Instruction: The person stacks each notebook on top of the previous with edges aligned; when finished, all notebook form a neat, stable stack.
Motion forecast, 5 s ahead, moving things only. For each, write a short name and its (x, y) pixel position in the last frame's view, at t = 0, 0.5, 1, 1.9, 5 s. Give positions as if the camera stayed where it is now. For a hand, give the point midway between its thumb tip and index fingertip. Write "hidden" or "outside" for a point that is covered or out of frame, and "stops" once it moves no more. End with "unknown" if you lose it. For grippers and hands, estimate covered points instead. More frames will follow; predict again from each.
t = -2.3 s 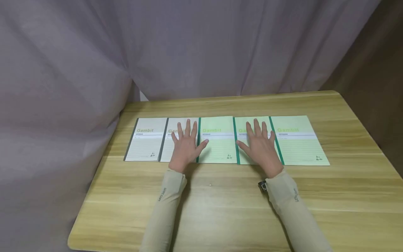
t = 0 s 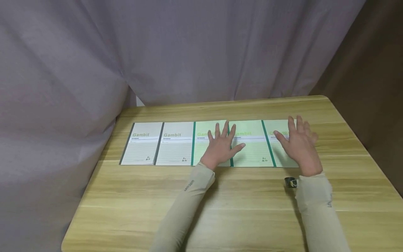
green Gambit notebook: (289, 142) (289, 142) (289, 142) (289, 142) (297, 151)
right hand: (289, 123) (297, 122) (308, 126) (309, 137) (320, 159)

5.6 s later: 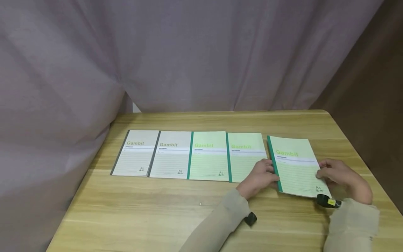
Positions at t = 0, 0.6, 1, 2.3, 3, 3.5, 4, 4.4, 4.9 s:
green Gambit notebook: (297, 166) (290, 160) (285, 156) (258, 143) (240, 141) (228, 143) (216, 145) (211, 148) (210, 153)
left hand: (283, 169) (274, 164) (268, 159) (243, 145) (225, 145) (213, 147) (202, 150) (199, 153) (197, 157)

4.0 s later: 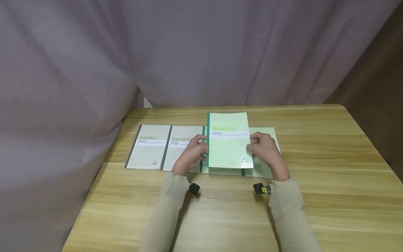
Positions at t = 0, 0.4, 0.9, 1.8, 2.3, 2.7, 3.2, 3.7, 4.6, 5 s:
green Gambit notebook: (229, 139) (223, 143) (222, 148) stops
green Gambit notebook: (263, 152) (263, 152) (263, 152) (263, 152) (263, 152) (263, 152) (263, 152) (263, 152) (263, 152) (286, 142)
left hand: (214, 145) (211, 148) (209, 151) (209, 152) (208, 151) (210, 147) (220, 149) (235, 149) (248, 149) (249, 151)
right hand: (255, 143) (249, 146) (245, 151) (245, 154) (244, 153) (247, 154) (257, 158) (273, 152) (286, 151) (288, 156)

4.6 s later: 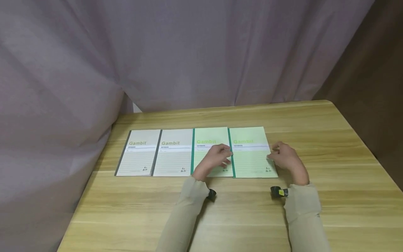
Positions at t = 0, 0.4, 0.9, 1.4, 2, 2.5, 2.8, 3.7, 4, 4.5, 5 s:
green Gambit notebook: (251, 151) (252, 151) (257, 152) (257, 151) (256, 151) (252, 149) (251, 147) (246, 145) (241, 144) (232, 143) (222, 143)
left hand: (238, 150) (239, 152) (242, 152) (239, 149) (242, 153) (238, 151) (236, 149) (230, 146) (226, 144) (218, 142) (207, 146)
right hand: (276, 151) (278, 155) (283, 157) (281, 156) (279, 157) (277, 154) (276, 152) (272, 148) (268, 149) (259, 147) (248, 145)

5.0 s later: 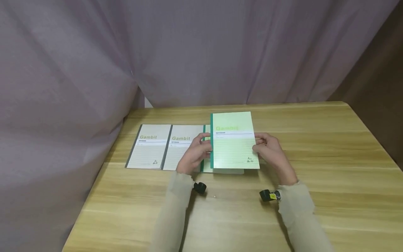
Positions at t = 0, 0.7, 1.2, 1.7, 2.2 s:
green Gambit notebook: (234, 139) (223, 145) (222, 148) stops
left hand: (219, 142) (210, 144) (210, 146) (208, 144) (201, 141)
right hand: (260, 142) (247, 148) (246, 150) (248, 149) (242, 142)

